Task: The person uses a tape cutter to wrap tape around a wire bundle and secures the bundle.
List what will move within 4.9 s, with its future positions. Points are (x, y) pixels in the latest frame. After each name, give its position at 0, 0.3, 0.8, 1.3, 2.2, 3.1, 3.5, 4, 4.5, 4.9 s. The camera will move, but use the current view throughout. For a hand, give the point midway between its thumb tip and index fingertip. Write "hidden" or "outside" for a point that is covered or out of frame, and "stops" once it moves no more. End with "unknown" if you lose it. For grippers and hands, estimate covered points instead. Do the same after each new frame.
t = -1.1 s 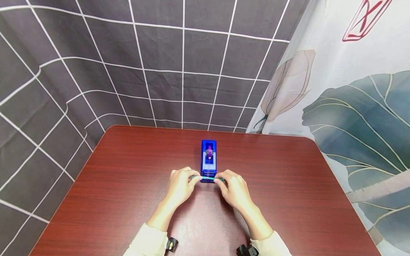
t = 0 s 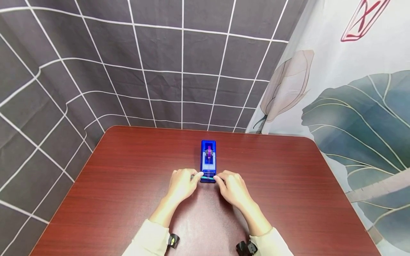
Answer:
green wire bundle: (208, 178) (207, 178) (208, 178) (208, 177) (209, 185) (208, 193) stops
left hand: (202, 178) (202, 178) (203, 177) (204, 177) (204, 186) (204, 194) (203, 192) (202, 192) stops
right hand: (218, 181) (217, 180) (218, 179) (217, 179) (217, 187) (218, 194) stops

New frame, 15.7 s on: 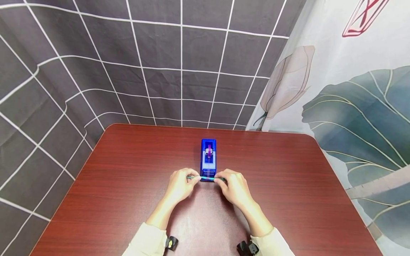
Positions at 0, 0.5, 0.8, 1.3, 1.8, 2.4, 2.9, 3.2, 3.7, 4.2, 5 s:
left hand: (201, 178) (203, 178) (203, 179) (200, 176) (201, 176) (201, 177) (203, 173) (209, 165) (211, 167) (211, 168) (209, 164)

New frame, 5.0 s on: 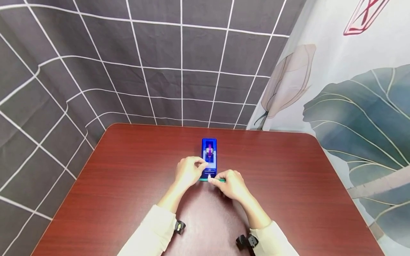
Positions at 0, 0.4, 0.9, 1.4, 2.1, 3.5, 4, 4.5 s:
left hand: (209, 164) (209, 173) (209, 180) (208, 181) (206, 182) (198, 180) (192, 186) (189, 189)
right hand: (215, 184) (215, 182) (214, 182) (212, 183) (210, 183) (219, 183) (224, 187) (225, 190)

